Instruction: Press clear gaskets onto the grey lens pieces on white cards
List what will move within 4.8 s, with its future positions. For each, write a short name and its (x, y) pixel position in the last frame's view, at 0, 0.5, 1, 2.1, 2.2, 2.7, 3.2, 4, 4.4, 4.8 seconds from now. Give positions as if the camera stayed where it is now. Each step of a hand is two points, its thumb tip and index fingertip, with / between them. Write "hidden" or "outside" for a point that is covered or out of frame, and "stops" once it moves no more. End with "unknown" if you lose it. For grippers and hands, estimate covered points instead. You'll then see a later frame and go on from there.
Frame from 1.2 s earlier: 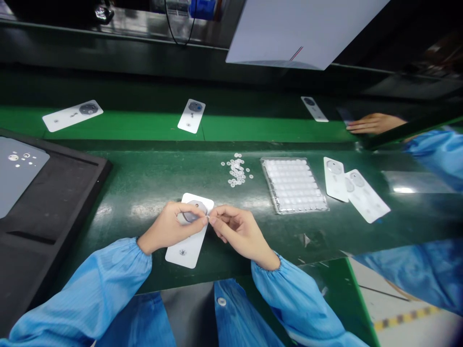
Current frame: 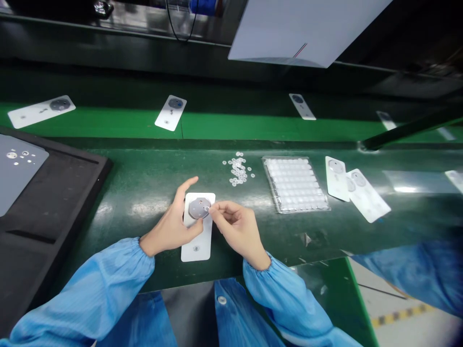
white card with grey lens piece: (198, 227) (196, 226) (188, 219) (188, 97) stops
white card with grey lens piece: (171, 113) (171, 113) (171, 113) (189, 206) (186, 204) (176, 202) (178, 207) (181, 206) (193, 209) (186, 216)
left hand: (203, 222)/(195, 179) (201, 219)/(182, 175) (197, 195)/(187, 177) (189, 188)/(184, 179) (187, 185)/(184, 179) (184, 187)/(182, 186) (188, 193)/(186, 193) (191, 192)/(190, 187) (196, 189)/(191, 184) (193, 192)/(188, 189)
right hand: (208, 209)/(209, 215) (203, 207)/(211, 210) (197, 222)/(196, 228) (186, 199)/(183, 203) (184, 201)/(182, 206) (195, 193)/(192, 194) (192, 190)/(186, 188) (261, 195)/(255, 199) (304, 247)/(303, 241) (196, 191)/(191, 189)

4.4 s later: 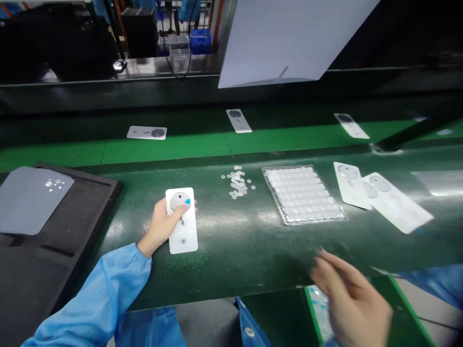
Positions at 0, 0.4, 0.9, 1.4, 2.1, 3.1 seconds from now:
white card with grey lens piece: (182, 221) (177, 227) (175, 226) (174, 225) (173, 225) (170, 224)
left hand: (192, 204)/(190, 200) (191, 206)/(188, 204) (192, 208)/(190, 204) (192, 208)/(190, 205) (189, 209)/(188, 208) (182, 206)/(184, 210)
right hand: (312, 262)/(312, 255) (192, 206)/(189, 204) (193, 202)/(192, 206) (192, 205)/(190, 204) (192, 204)/(192, 208) (193, 203)/(193, 208)

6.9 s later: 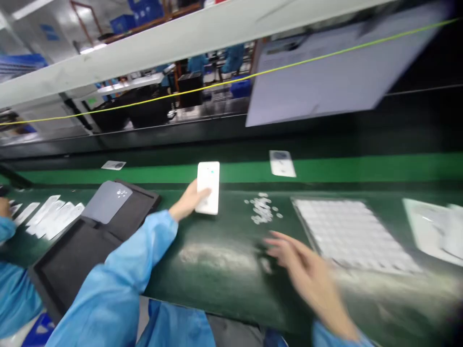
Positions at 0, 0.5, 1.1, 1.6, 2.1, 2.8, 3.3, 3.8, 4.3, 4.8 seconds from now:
white card with grey lens piece: (208, 188) (207, 241) (211, 222) (210, 224) (210, 227) (210, 225) (214, 222) (211, 223) (210, 221) (217, 232)
left hand: (214, 190)/(212, 186) (214, 221)/(209, 206) (221, 213)/(217, 204) (220, 217)/(219, 205) (220, 220)/(220, 204) (219, 217)/(216, 202) (223, 214)/(215, 198) (220, 214)/(211, 197) (215, 213)/(198, 192) (232, 243)/(233, 233)
right hand: (255, 240)/(249, 234) (217, 249)/(213, 254) (263, 218)/(263, 221) (233, 214)/(228, 212) (222, 217)/(218, 217) (254, 219)/(255, 223) outside (277, 252)/(271, 244) (274, 334)/(257, 314) (233, 231)/(233, 238)

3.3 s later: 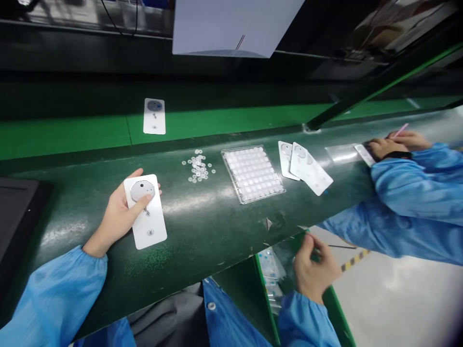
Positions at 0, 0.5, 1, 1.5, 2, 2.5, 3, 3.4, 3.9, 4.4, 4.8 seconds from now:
white card with grey lens piece: (145, 211) (138, 214) (136, 214) (149, 230) (147, 233) (148, 233) (144, 233) (142, 234) (139, 229) (105, 87) (105, 87)
white card with grey lens piece: (154, 116) (154, 116) (154, 116) (154, 116) (154, 116) (154, 116) (154, 116) (154, 116) (154, 116) (134, 144) (117, 168)
small clear gasket: hidden hidden hidden (173, 216) (171, 219) (169, 220) (162, 211) (163, 211) hidden hidden hidden
left hand: (156, 194)/(141, 171) (151, 194)/(135, 171) (145, 195)/(112, 169) (173, 226)/(173, 213) (172, 224)/(174, 215) (171, 223)/(173, 217) (171, 223)/(142, 178) (171, 224)/(135, 177) (159, 207)/(154, 194) unknown
right hand: (303, 237)/(297, 233) (212, 211)/(206, 204) (219, 285)/(206, 281) (173, 214)/(173, 220) (172, 218)/(171, 224) (167, 222)/(171, 226) (164, 212)/(167, 218) (164, 212)/(167, 218) (160, 215)/(158, 216) (123, 136)/(126, 142) (121, 190)/(124, 191)

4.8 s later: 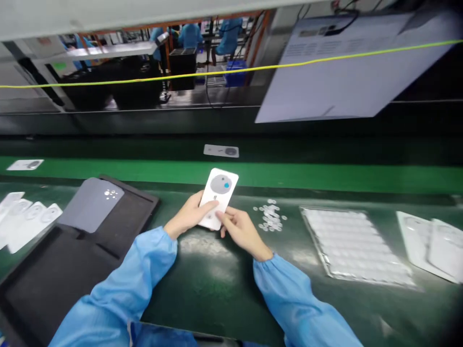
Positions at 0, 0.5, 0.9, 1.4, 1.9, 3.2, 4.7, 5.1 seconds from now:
white card with grey lens piece: (218, 199) (228, 224) (224, 223) (214, 227) (221, 225) (261, 257) (282, 263) (276, 262)
left hand: (218, 198)/(218, 194) (223, 209)/(215, 205) (223, 213)/(219, 212) (223, 223)/(224, 217) (227, 220)/(226, 215) (244, 241)/(240, 223) (259, 249)/(248, 216) (251, 241)/(252, 244)
right hand: (215, 214)/(209, 215) (229, 219)/(223, 211) (227, 219)/(218, 211) (227, 215)/(223, 217) (298, 238)/(294, 242) (244, 258)/(236, 259) (253, 264)/(245, 270) (250, 263)/(243, 268)

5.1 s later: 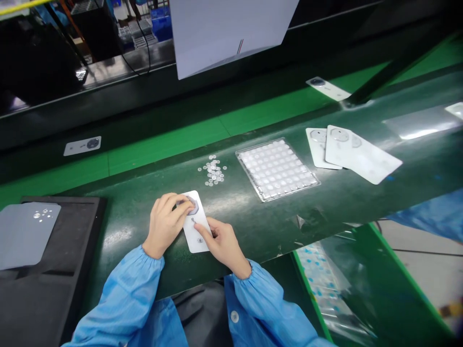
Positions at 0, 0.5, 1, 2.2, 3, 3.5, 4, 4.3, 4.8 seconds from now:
grey plastic sheets: (23, 234) (23, 234) (23, 234) (56, 228) (37, 234) (35, 228) stops
left hand: (192, 207)/(195, 208) (168, 219)/(170, 222) outside (52, 249)/(41, 236) outside (176, 236)/(157, 204) (182, 215)/(183, 218) (184, 217)/(187, 211) (182, 226)/(185, 221)

